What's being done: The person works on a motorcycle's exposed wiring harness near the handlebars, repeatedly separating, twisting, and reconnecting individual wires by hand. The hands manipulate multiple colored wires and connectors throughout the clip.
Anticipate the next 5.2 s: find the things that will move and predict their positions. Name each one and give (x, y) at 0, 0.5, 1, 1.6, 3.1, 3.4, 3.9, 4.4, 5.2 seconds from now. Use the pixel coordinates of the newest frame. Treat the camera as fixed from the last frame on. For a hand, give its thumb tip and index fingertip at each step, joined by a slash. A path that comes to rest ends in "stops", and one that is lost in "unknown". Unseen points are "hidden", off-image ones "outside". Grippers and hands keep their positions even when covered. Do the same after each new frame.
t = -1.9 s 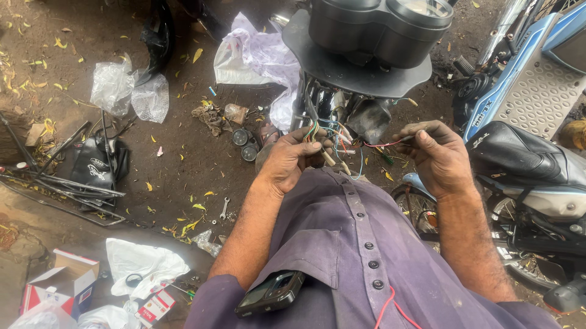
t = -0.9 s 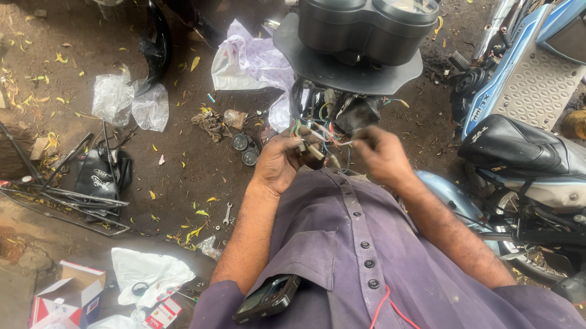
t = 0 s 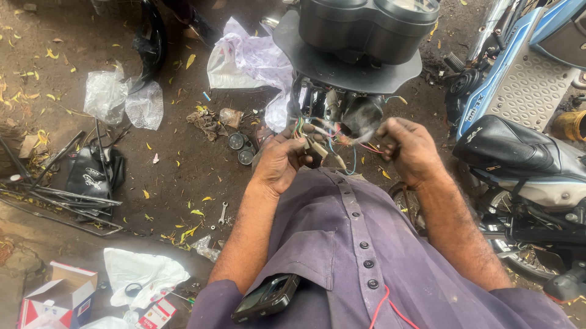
bundle of colored wires with connectors: (330, 139) (341, 145) (350, 146) (346, 151) (347, 148) (342, 148) (342, 149) (344, 144) (343, 134)
left hand: (301, 139)/(311, 127) (306, 149)/(310, 140) (353, 142)/(357, 141) (354, 144)/(355, 149) (343, 172)/(341, 162) (352, 171)/(352, 172) (314, 158)/(317, 159) (306, 132)/(308, 126) (322, 118)/(328, 114)
right hand: (388, 121)/(382, 135) (424, 102)/(409, 120) (442, 108)/(424, 122) (442, 103)/(425, 119) (424, 115)/(413, 125) (371, 166)/(362, 153) (379, 166)/(380, 160) (404, 145)/(401, 151) (376, 146)/(371, 137)

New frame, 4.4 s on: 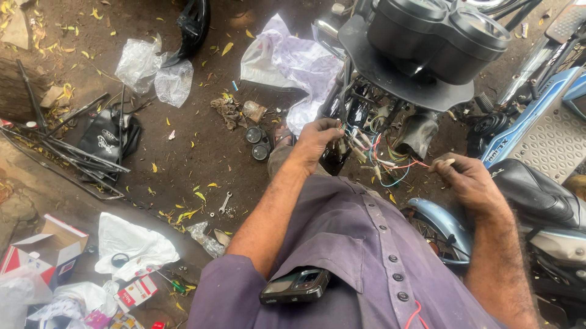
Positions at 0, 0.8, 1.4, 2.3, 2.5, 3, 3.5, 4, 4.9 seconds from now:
bundle of colored wires with connectors: (375, 152) (384, 139) (373, 133) (358, 144) (357, 140) (364, 128) (364, 123) (367, 130) (367, 132)
left hand: (342, 132)/(343, 127) (370, 118)/(374, 117) (363, 117)/(369, 115) (359, 162)/(362, 157) (360, 151)/(362, 151) (362, 132)/(367, 137) (373, 131)/(369, 120) (375, 136)/(377, 131) (375, 145)/(375, 140)
right hand: (435, 164)/(429, 170) (415, 158)/(409, 148) (372, 160)/(369, 150) (375, 165)/(366, 151) (371, 167)/(367, 156) (379, 149)/(380, 141) (386, 152)/(378, 148) (387, 156)/(389, 154) (386, 155)/(389, 150)

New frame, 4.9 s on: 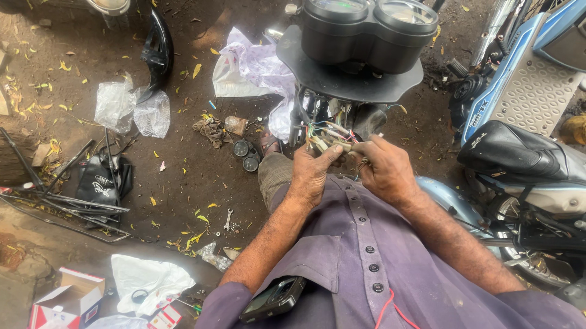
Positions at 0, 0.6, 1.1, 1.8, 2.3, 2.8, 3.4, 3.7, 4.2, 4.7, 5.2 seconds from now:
left hand: (340, 147)/(340, 141) (342, 147)/(345, 144) (339, 146)/(344, 144) (338, 149)/(339, 147) (335, 150)/(340, 148) (339, 145)/(344, 147) (342, 151)/(345, 147) (337, 146)/(344, 142) (341, 147)/(345, 140) (339, 145)/(344, 143) (321, 143)/(326, 139)
right hand: (353, 155)/(355, 149) (354, 152)/(355, 148) (352, 152)/(355, 150) (351, 157)/(350, 153) (348, 158)/(350, 158) (349, 153)/(352, 154) (349, 154)/(351, 156) (349, 154)/(349, 151) (353, 149)/(356, 147) (357, 149)/(358, 146) (342, 160)/(350, 146)

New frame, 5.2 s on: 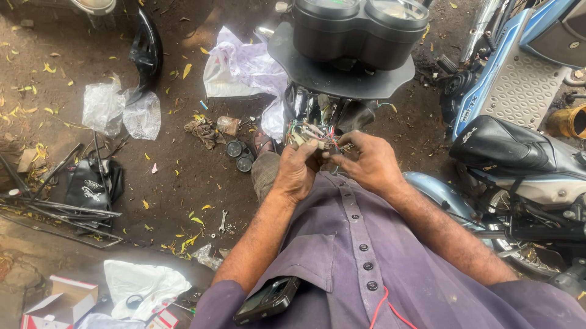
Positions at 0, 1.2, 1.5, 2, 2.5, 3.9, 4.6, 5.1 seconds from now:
bundle of colored wires with connectors: (317, 137) (325, 135) (317, 138) (318, 138) (324, 136) (336, 141) (348, 125) (355, 121)
left hand: (314, 141)/(319, 137) (320, 155)/(322, 153) (319, 154)/(323, 154) (320, 163)/(320, 160) (315, 159)/(319, 158) (346, 168)/(338, 172) (320, 147)/(312, 133) (340, 157)/(339, 153)
right hand: (336, 158)/(343, 143) (360, 121)/(368, 117) (345, 162)/(329, 148) (342, 157)/(343, 146) (356, 141)/(354, 140) (378, 130)/(371, 133) (409, 105)/(402, 111) (435, 79)/(425, 84)

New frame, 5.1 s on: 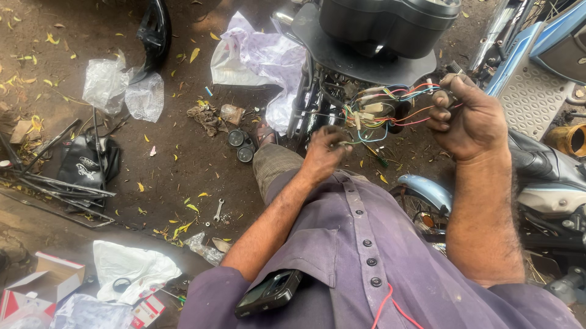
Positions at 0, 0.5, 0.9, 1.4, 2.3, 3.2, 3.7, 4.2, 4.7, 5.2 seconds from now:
bundle of colored wires with connectors: (371, 114) (375, 113) (378, 111) (375, 114) (370, 119) (355, 126) (355, 120) (353, 127) (359, 126) (347, 128)
left hand: (350, 150)/(349, 146) (353, 149)/(358, 140) (365, 165)/(370, 156) (371, 171)/(372, 168) (369, 160)/(374, 149) (366, 163)/(364, 159) (318, 160)/(318, 158) (311, 167)/(311, 168) (302, 153)/(300, 151) (351, 144)/(356, 116)
right hand: (459, 77)/(448, 81) (461, 74)/(450, 77) (461, 72)/(450, 78) (451, 85)/(442, 87) (424, 149)/(423, 131) (379, 174)/(380, 166) (431, 120)/(432, 114) (401, 151)/(397, 141) (408, 100)/(412, 92) (374, 136)/(372, 125)

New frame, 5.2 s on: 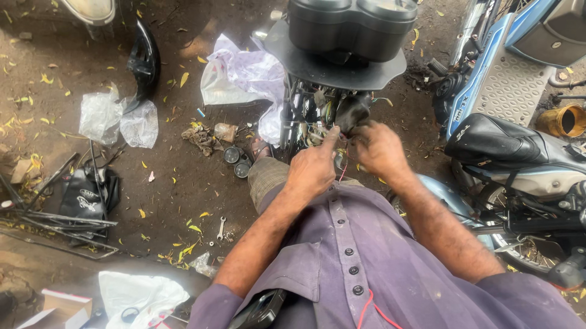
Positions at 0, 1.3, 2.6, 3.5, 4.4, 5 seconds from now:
bundle of colored wires with connectors: (328, 137) (336, 138) (348, 140) (336, 138) (340, 140) (337, 144)
left hand: (333, 153)/(335, 125) (341, 154)/(338, 152) (344, 136)/(345, 133) (334, 130)/(336, 130) (332, 134)/(334, 133) (328, 138)/(331, 137)
right hand: (356, 142)/(352, 132) (360, 141)/(361, 135) (370, 144)/(367, 130) (346, 152)/(343, 148) (355, 142)/(350, 144) (355, 139)/(356, 143)

